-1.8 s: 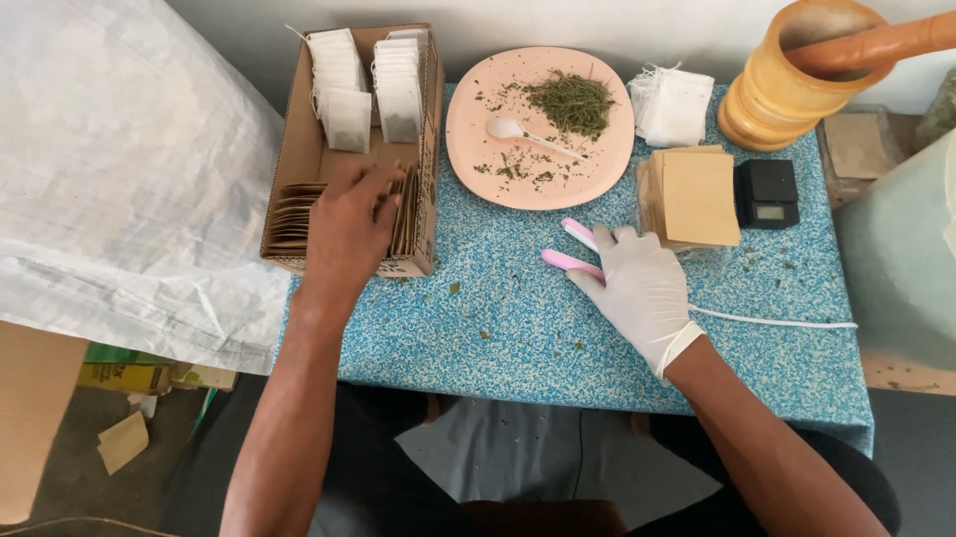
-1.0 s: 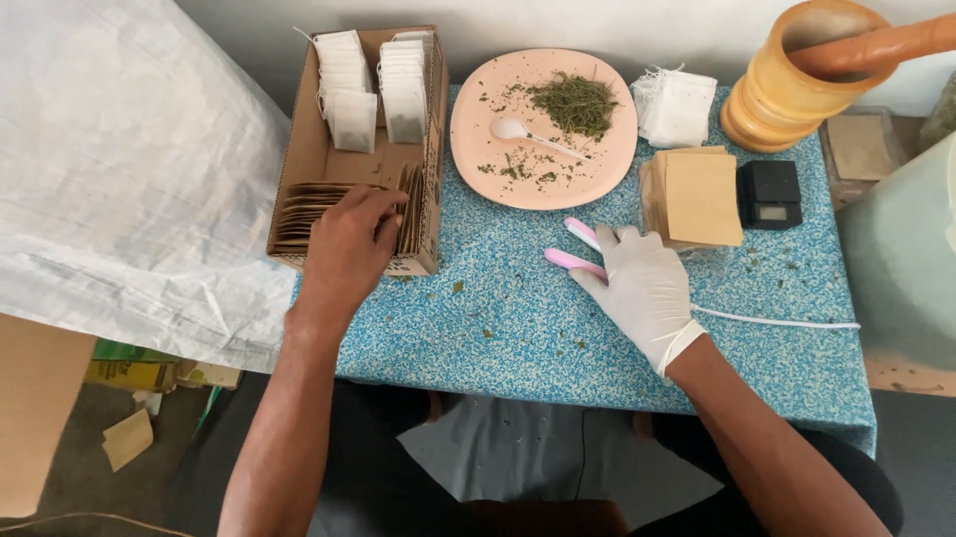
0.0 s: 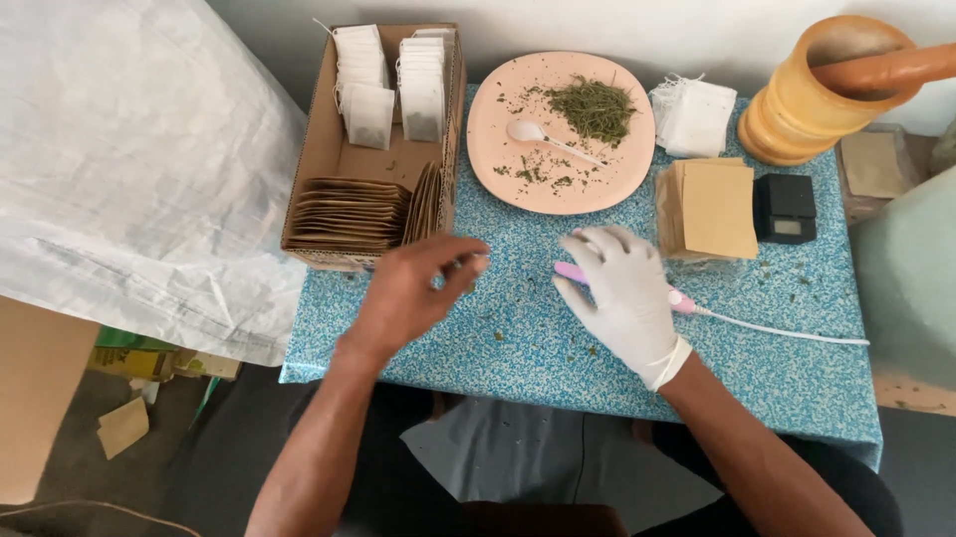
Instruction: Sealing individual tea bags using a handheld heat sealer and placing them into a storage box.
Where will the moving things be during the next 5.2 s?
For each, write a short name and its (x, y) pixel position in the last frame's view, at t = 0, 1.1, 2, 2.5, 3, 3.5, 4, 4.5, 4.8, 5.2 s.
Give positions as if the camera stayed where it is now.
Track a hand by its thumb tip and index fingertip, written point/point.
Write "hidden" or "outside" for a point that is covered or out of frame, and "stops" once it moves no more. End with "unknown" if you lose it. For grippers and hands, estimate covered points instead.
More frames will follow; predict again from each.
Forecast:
white filled tea bag: (369, 116) (369, 116) (369, 116) (375, 111) (369, 112) (368, 121) (351, 85) (491, 233) (557, 255) (579, 273)
left hand: (478, 266)/(494, 248) (513, 304)/(515, 297) (358, 134)/(356, 143) (398, 137)/(361, 140) (385, 139)/(357, 142) (383, 124)/(349, 130) (370, 75)/(348, 80) (509, 245)/(499, 233) (560, 279)/(542, 293) (568, 331)/(529, 323)
right hand: (550, 277)/(559, 245) (528, 302)/(533, 297) (530, 300)/(523, 299) (528, 301)/(524, 301) (529, 302)/(525, 302) (530, 303)/(526, 303) (529, 306)/(530, 301) (561, 278)/(566, 263) (525, 285)/(558, 254) (601, 255)/(595, 249)

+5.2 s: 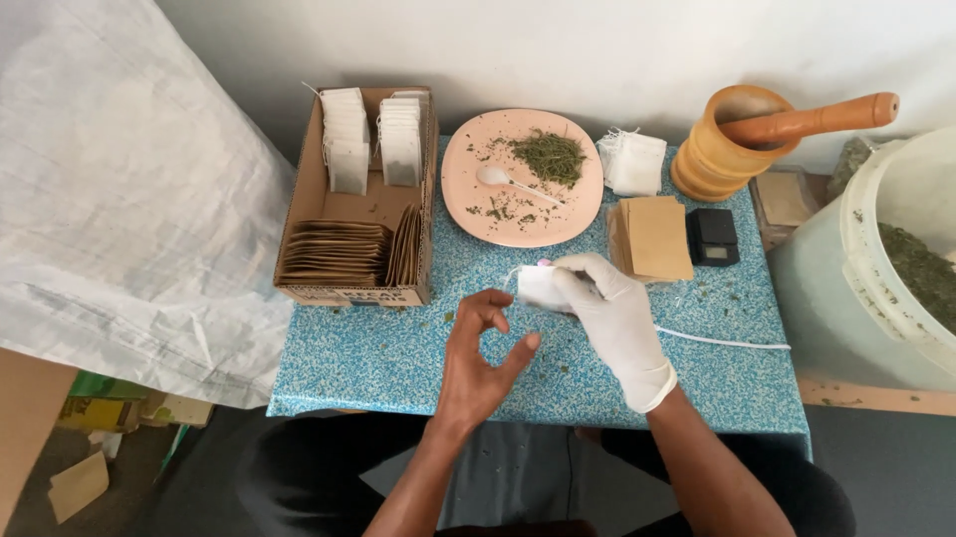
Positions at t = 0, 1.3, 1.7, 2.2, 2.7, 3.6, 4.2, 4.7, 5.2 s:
pink handheld heat sealer: (586, 298) (576, 295) (575, 295) (586, 300) (560, 289) (551, 288) (545, 287) (542, 286) (538, 285)
white filled tea bag: (544, 288) (500, 299) (505, 301) (526, 299) (530, 299) (525, 296) (521, 294) stops
left hand: (536, 337)/(503, 332) (491, 308)/(475, 267) (493, 312)/(480, 272) (516, 308)/(510, 267) (520, 303)/(517, 261) (525, 306)/(517, 260) (519, 306)/(483, 238) (511, 313)/(499, 238) (517, 307)/(517, 278)
right hand: (561, 272)/(555, 268) (579, 324)/(595, 283) (581, 315)/(590, 283) (595, 317)/(591, 286) (564, 299)/(558, 274) (559, 296)/(550, 271) (554, 297)/(547, 273) (551, 293)/(545, 269) (546, 298)/(537, 267)

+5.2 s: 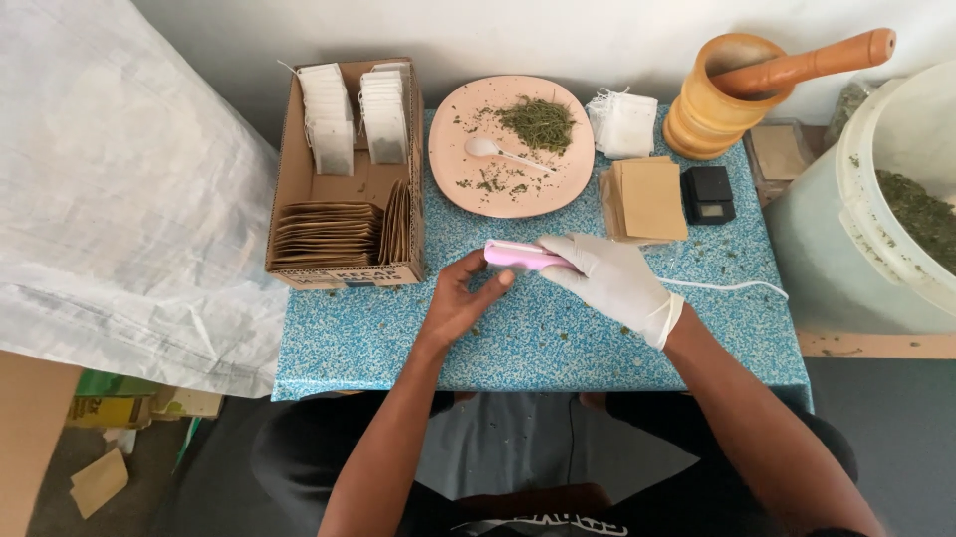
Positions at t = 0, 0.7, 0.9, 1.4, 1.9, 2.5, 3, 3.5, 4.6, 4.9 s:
pink handheld heat sealer: (533, 257) (530, 267) (528, 266) (528, 262) (527, 264) (527, 263) (538, 272) (539, 278) (533, 292) (530, 286)
white filled tea bag: (511, 267) (509, 271) (507, 271) (510, 281) (510, 283) (507, 272) (516, 285) (514, 293) (507, 306) (504, 298)
left hand: (513, 279)/(511, 250) (510, 275)/(510, 254) (509, 275)/(509, 252) (509, 274)/(511, 277) (507, 274)/(514, 269) (490, 269)/(501, 255) (480, 257)/(500, 249) (487, 265)/(502, 259) (491, 270)/(500, 270) (490, 275)/(495, 264)
right hand: (541, 268)/(531, 238) (532, 282)/(530, 255) (530, 278)/(529, 256) (528, 272)/(530, 254) (526, 277)/(529, 258) (528, 276)/(528, 257) (535, 277)/(537, 267) (537, 285)/(539, 288) (531, 304)/(525, 291) (528, 295)/(523, 274)

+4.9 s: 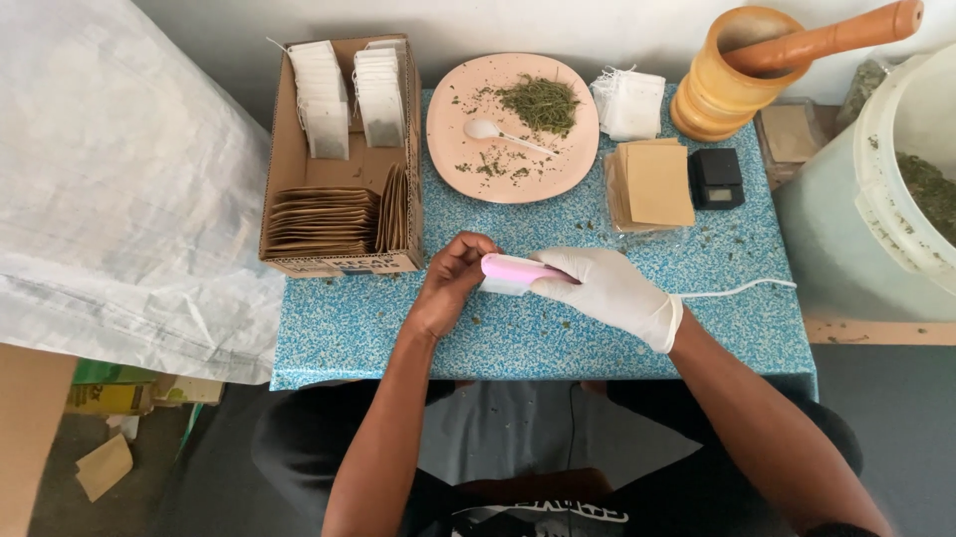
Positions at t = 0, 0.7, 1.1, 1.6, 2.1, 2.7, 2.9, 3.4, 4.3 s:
pink handheld heat sealer: (532, 272) (529, 263) (528, 261) (527, 259) (523, 254) (527, 236) stops
white filled tea bag: (505, 283) (509, 272) (506, 270) (507, 269) (507, 268) (498, 249) stops
left hand: (491, 260)/(495, 248) (505, 271)/(510, 244) (505, 265)/(510, 240) (508, 266)/(513, 243) (501, 254)/(509, 234) (521, 257)/(514, 213) (522, 257)/(513, 208) (515, 254)/(513, 207) (516, 251)/(513, 203)
right hand: (530, 281)/(525, 259) (528, 275)/(523, 251) (528, 274)/(526, 250) (526, 273)/(526, 248) (529, 265)/(522, 240) (527, 251)/(530, 224) stops

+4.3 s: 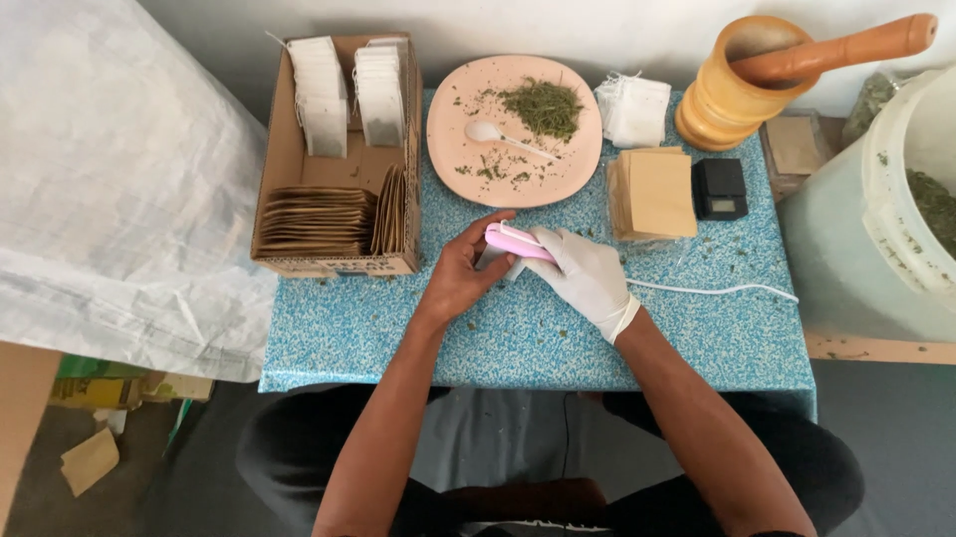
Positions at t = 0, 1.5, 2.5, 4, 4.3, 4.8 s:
pink handheld heat sealer: (524, 245) (530, 240) (529, 240) (533, 241) (573, 228) (570, 253)
white filled tea bag: (499, 260) (510, 261) (508, 260) (503, 249) (488, 231) (487, 229)
left hand: (515, 262)/(513, 212) (519, 250)/(525, 238) (515, 251)/(520, 242) (506, 244)/(511, 245) (497, 224)/(505, 223) (489, 223)/(496, 222)
right hand: (523, 259)/(530, 235) (527, 254)/(536, 232) (528, 253)/(536, 234) (536, 254)/(537, 219) (570, 245)/(581, 204) (563, 274)/(576, 234)

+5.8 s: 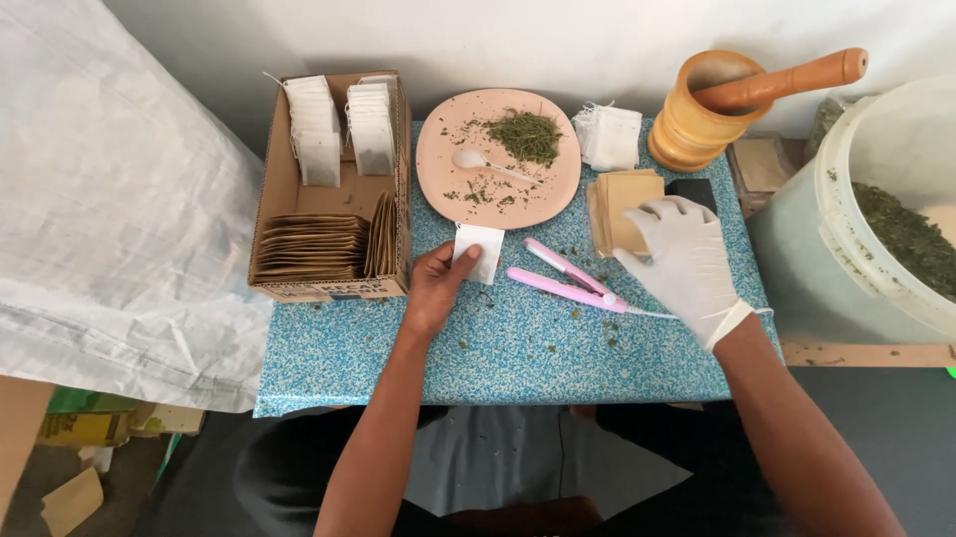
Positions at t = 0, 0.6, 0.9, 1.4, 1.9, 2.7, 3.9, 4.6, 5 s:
white filled tea bag: (478, 254) (479, 255) (478, 254) (478, 254) (478, 255) (514, 264) (518, 297) stops
brown paper envelope: (636, 210) (635, 207) (630, 207) (631, 202) (635, 191) (587, 227) (524, 315) (516, 326) (513, 326)
left hand: (480, 245)/(487, 252) (481, 248)/(490, 249) (477, 246)/(488, 247) (479, 248)/(488, 247) (479, 249)/(488, 246) (521, 264)/(525, 257) (524, 297)/(532, 290) (516, 296)/(526, 296) (515, 299)/(522, 300)
right hand: (618, 250)/(625, 219) (636, 244)/(634, 222) (634, 247)/(632, 226) (646, 233)/(645, 224) (685, 208)/(678, 204) (632, 214)/(615, 212) (530, 292)/(505, 236) (536, 286)/(505, 264) (541, 285)/(522, 291)

